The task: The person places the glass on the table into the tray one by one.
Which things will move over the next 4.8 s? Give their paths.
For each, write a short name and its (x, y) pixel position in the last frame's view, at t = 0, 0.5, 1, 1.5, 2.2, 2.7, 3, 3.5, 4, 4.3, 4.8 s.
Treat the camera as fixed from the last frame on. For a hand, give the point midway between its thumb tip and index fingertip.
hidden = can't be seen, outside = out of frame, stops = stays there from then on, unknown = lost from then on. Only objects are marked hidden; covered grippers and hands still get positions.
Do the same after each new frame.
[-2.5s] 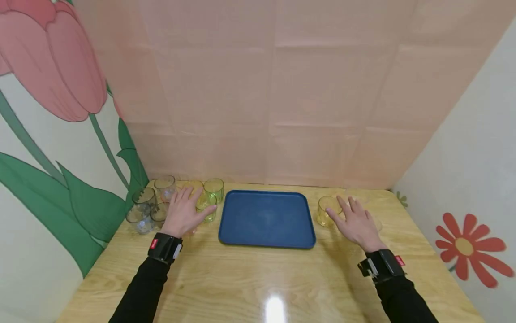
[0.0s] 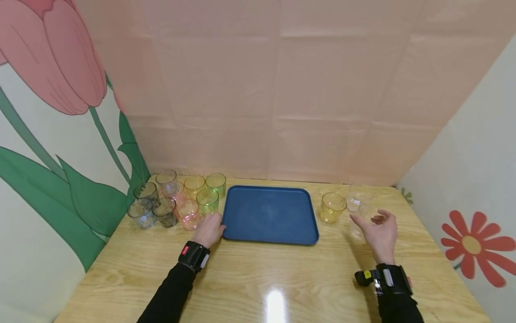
clear glass: (364, 223) (366, 217) (358, 212) (352, 208) (335, 206) (313, 207) (308, 211) (305, 210) (302, 208) (302, 204) (299, 200)
right hand: (379, 213) (379, 207) (369, 203) (364, 199) (343, 198) (322, 202) (317, 205) (315, 205) (313, 203) (313, 200) (312, 195)

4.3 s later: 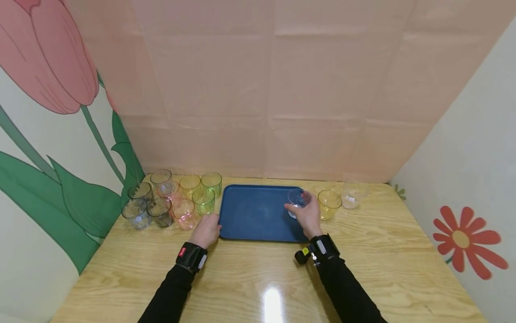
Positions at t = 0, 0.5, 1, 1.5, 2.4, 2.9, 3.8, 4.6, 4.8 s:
clear glass: (298, 203) (295, 198) (295, 194) (295, 191) (296, 189) stops
right hand: (309, 198) (307, 194) (307, 189) (309, 186) (310, 183) (310, 183) (310, 181) (313, 180) (312, 177)

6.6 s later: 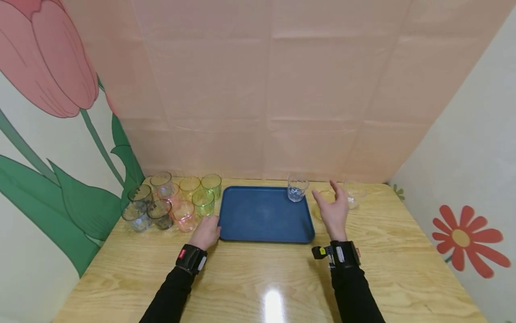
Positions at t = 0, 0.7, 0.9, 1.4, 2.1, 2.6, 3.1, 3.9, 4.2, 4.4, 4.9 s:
yellow glass: (326, 204) (326, 204) (326, 205) (326, 207) (321, 206) (315, 204) (309, 204) (302, 205) stops
right hand: (336, 186) (346, 196) (345, 199) (342, 201) (331, 196) (326, 196) (320, 197) (313, 199) stops

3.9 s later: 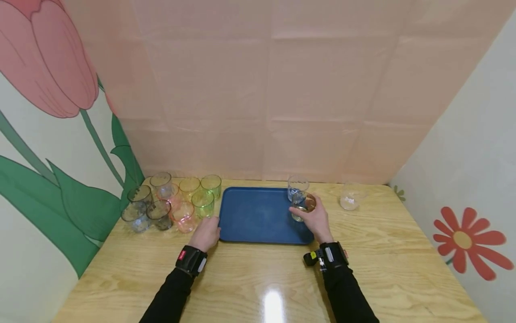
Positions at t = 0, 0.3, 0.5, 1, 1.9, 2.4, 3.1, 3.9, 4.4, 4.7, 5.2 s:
right hand: (313, 200) (312, 201) (312, 201) (312, 199) (315, 201) (320, 198) (340, 193) (370, 196) (372, 193) (371, 192) (368, 191)

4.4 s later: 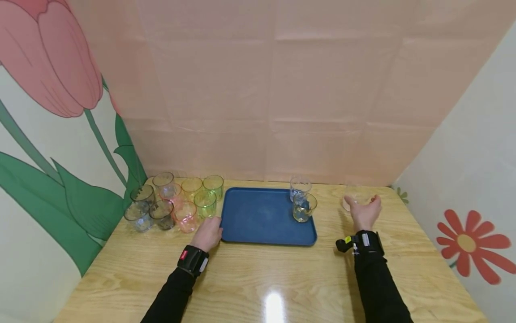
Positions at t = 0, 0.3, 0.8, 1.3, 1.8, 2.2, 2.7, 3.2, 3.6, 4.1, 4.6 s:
clear glass: (354, 198) (354, 198) (354, 199) (355, 199) (352, 202) (345, 207) (341, 210) (341, 210) (335, 212) (332, 212) (326, 212)
right hand: (375, 195) (374, 194) (371, 192) (371, 193) (368, 192) (360, 197) (355, 200) (354, 200) (348, 203) (346, 203) (337, 206)

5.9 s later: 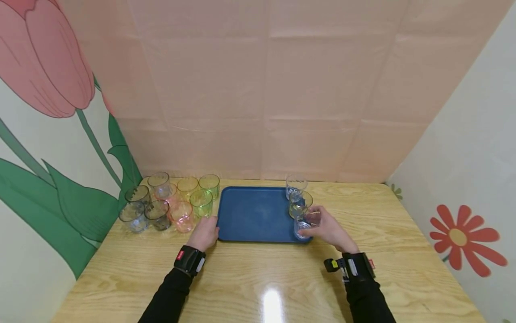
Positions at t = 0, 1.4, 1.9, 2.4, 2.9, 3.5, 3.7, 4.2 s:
left hand: (232, 227) (231, 227) (232, 226) (230, 220) (207, 205) (199, 209) stops
right hand: (317, 220) (321, 224) (327, 227) (323, 222) stops

